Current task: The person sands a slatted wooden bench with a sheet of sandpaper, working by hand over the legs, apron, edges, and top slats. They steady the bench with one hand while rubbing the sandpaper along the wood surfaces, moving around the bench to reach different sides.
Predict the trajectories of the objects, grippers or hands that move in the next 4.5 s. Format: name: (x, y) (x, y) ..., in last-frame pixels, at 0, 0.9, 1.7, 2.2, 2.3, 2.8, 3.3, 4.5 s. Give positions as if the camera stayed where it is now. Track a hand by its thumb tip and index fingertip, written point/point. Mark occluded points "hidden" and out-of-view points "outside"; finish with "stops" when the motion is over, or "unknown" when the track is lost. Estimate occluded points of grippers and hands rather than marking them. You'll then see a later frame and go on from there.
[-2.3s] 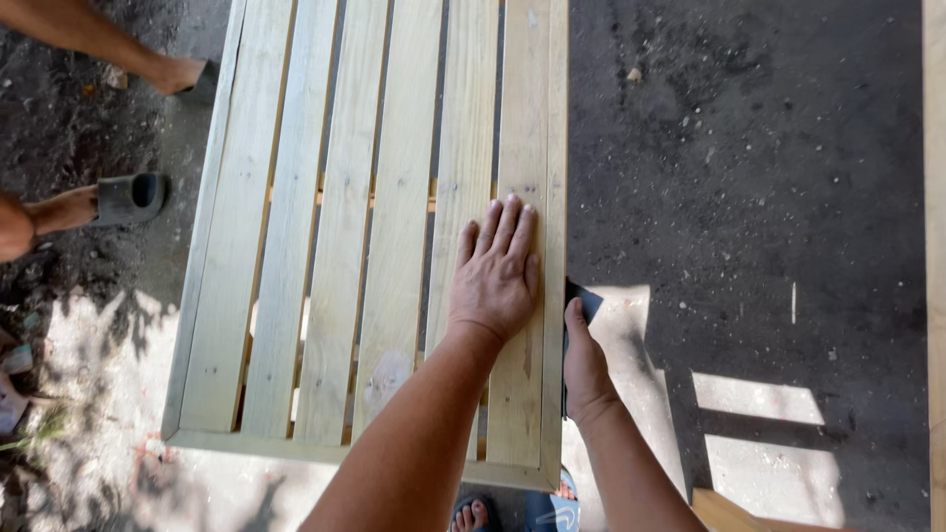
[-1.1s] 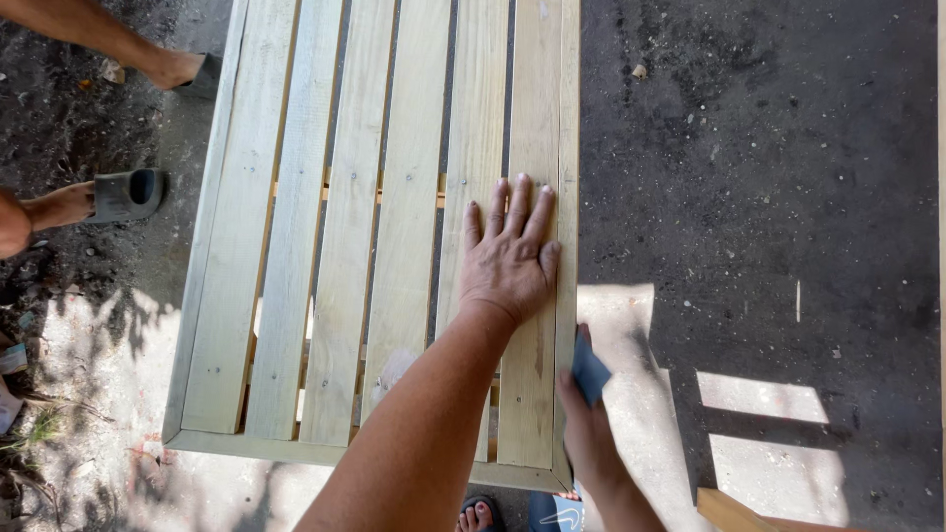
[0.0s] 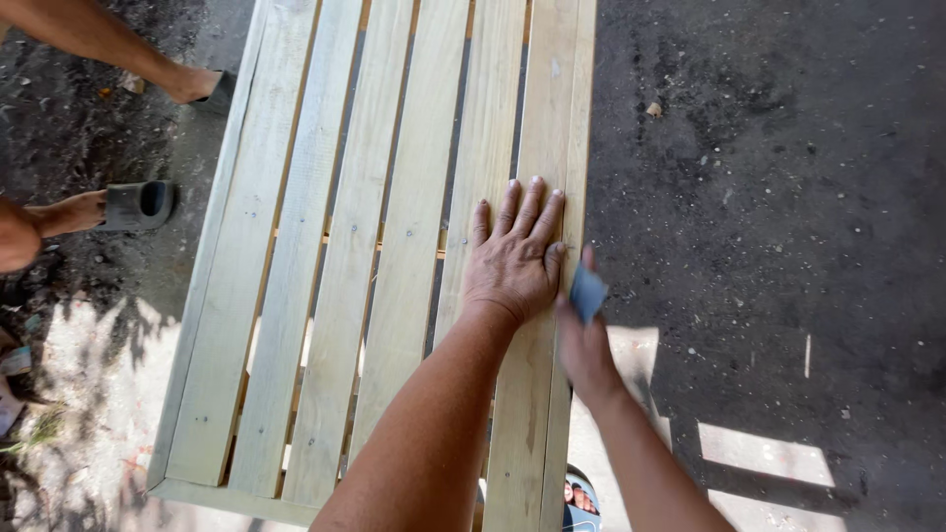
folded blue-gray sandpaper: (587, 293) (584, 314) (575, 427) (570, 442) (569, 419) (568, 403) (569, 402) (553, 431)
left hand: (561, 241)/(556, 190) (551, 228)/(549, 179) (553, 222)/(551, 173) (555, 216)/(551, 164) (555, 215)/(552, 164) (554, 210)/(550, 159) (552, 212)/(546, 161) (549, 207)/(558, 170)
right hand: (562, 298)/(586, 257) (569, 313)/(560, 293) (571, 412)/(536, 409) (569, 427)/(532, 430) (562, 410)/(525, 417) (562, 417)/(524, 432) (559, 422)/(519, 439) (531, 424)/(576, 373)

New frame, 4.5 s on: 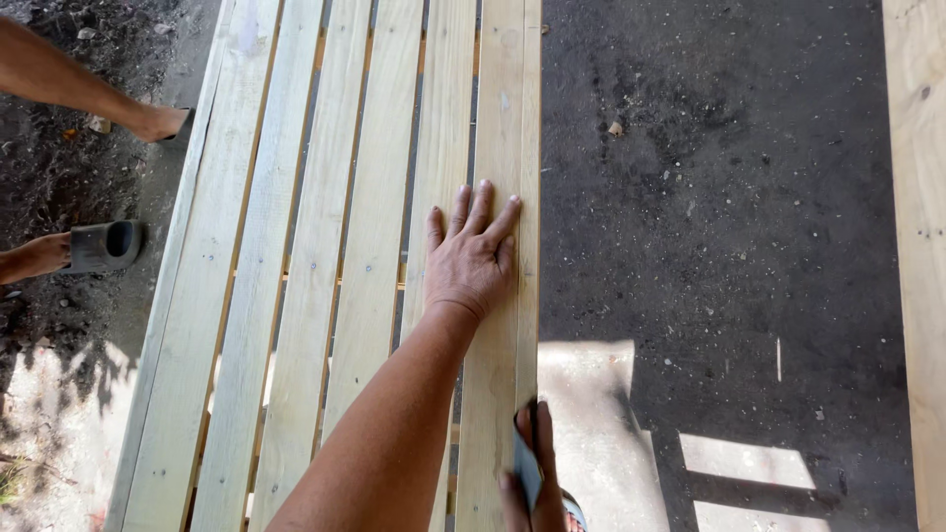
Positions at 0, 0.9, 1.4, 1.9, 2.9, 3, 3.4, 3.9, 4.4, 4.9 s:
folded blue-gray sandpaper: (526, 458) (524, 351) (517, 289) (520, 270) (545, 344) (547, 337) (563, 319) (563, 373) (550, 356) (564, 310)
left hand: (509, 236)/(517, 199) (486, 229)/(513, 193) (467, 199)/(476, 155) (475, 193)/(472, 155) (495, 179)/(477, 135) (497, 179)/(476, 137) (497, 181)/(477, 137) (495, 182)/(475, 139) (493, 183)/(475, 140) (499, 189)/(478, 144)
right hand: (504, 452)/(547, 396) (507, 365)/(527, 316) (500, 328)/(508, 280) (500, 298)/(524, 252) (517, 343)/(552, 291) (520, 339)/(552, 290) (558, 305)/(548, 281) (561, 330)/(554, 330) (535, 340)/(554, 301) (550, 302)/(553, 275)

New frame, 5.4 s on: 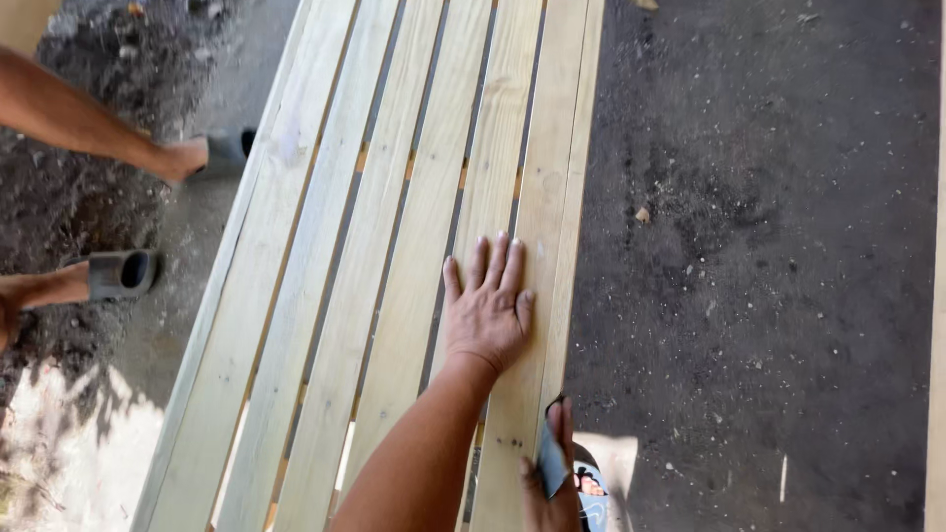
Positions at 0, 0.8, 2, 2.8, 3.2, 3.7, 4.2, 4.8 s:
folded blue-gray sandpaper: (551, 455) (564, 212) (556, 301) (601, 235) (596, 274) (598, 260) (591, 310) (575, 411)
left hand: (526, 288)/(513, 238) (509, 252)/(502, 211) (515, 254)/(508, 212) (520, 256)/(511, 214) (520, 251)/(510, 208) (520, 250)/(510, 208) (520, 246)/(509, 204) (518, 242)/(509, 201)
right hand: (523, 451)/(566, 400) (547, 231)/(575, 190) (538, 323)/(557, 273) (593, 234)/(556, 241) (588, 271)/(545, 276) (590, 253)/(553, 252) (581, 309)/(538, 307) (580, 425)/(550, 423)

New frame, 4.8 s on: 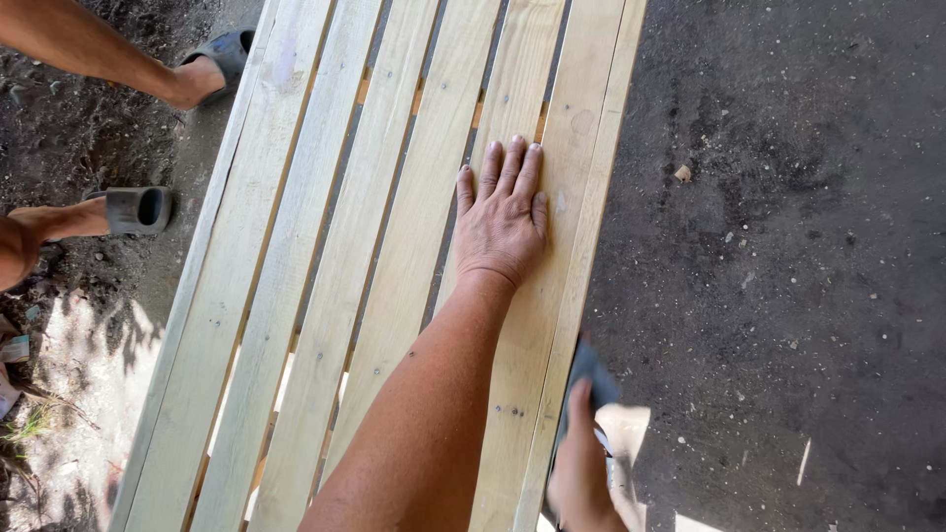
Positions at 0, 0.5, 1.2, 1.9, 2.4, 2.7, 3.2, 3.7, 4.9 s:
folded blue-gray sandpaper: (590, 377) (578, 425) (601, 232) (599, 159) (603, 151) (608, 133) (643, 134) (633, 161) (598, 323)
left hand: (541, 190)/(534, 142) (539, 195)/(531, 146) (545, 183)/(537, 135) (548, 120)/(548, 75) (552, 116)/(546, 68) (568, 116)/(547, 63) stops
right hand: (594, 392)/(562, 387) (592, 394)/(564, 397) (576, 237)/(606, 195) (579, 174)/(609, 122) (585, 157)/(619, 108) (588, 137)/(621, 87) (636, 128)/(586, 145) (628, 154)/(576, 171) (585, 309)/(575, 304)

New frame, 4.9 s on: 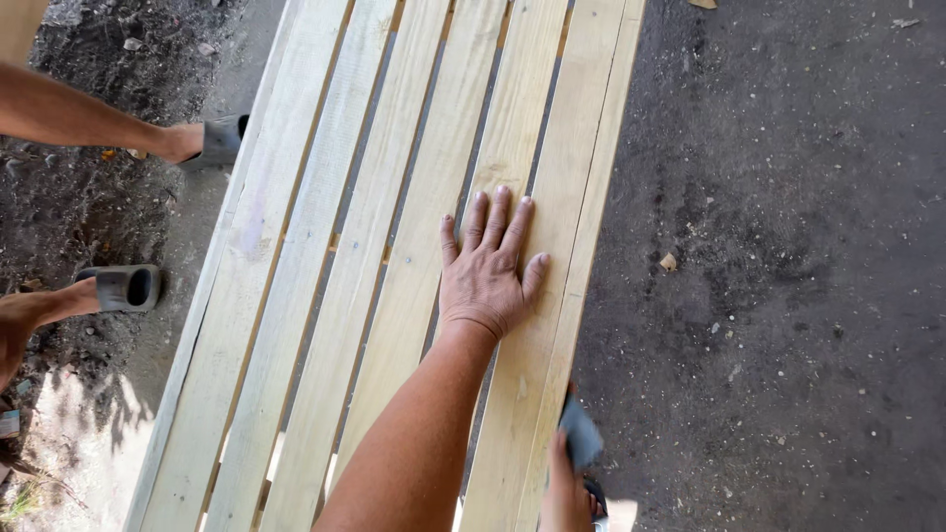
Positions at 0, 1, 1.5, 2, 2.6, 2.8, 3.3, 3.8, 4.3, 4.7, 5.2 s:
folded blue-gray sandpaper: (579, 433) (579, 302) (583, 271) (593, 235) (627, 219) (634, 200) (627, 210) (599, 284) (584, 159) (607, 98) (611, 86)
left hand: (544, 252)/(523, 196) (544, 203)/(537, 149) (563, 151)/(547, 98) (573, 138)/(553, 82) (574, 136)/(552, 77) (574, 136)/(551, 78) (572, 136)/(551, 81) (571, 134)/(551, 78) (544, 95)/(540, 53) (536, 117)/(539, 67) (542, 116)/(544, 69)
right hand: (565, 423)/(558, 405) (562, 306)/(584, 266) (567, 270)/(592, 228) (574, 241)/(613, 203) (614, 211)/(577, 217) (627, 194)/(588, 188) (621, 204)/(596, 191) (576, 275)/(601, 241) (555, 207)/(562, 157) (565, 137)/(584, 78) (569, 124)/(584, 63)

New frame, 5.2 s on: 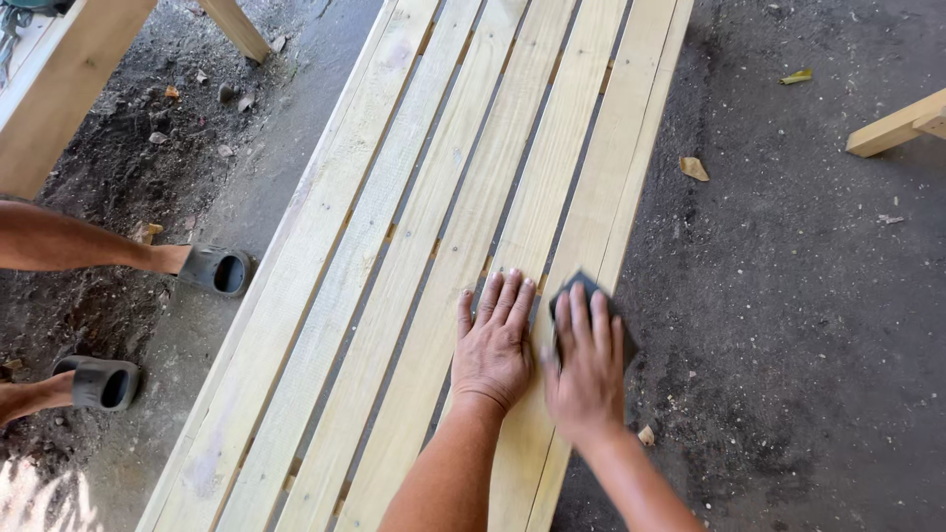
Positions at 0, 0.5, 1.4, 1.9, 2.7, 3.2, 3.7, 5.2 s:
folded blue-gray sandpaper: (590, 315) (584, 326) (616, 315) (623, 340) (626, 320) (624, 333) (623, 326) (590, 401)
right hand: (546, 342)/(565, 288) (543, 356)/(562, 306) (595, 318)/(624, 286) (609, 342)/(582, 330) (617, 320)/(580, 309) (611, 332)/(573, 326) (599, 334)/(604, 307) (560, 424)/(551, 397)

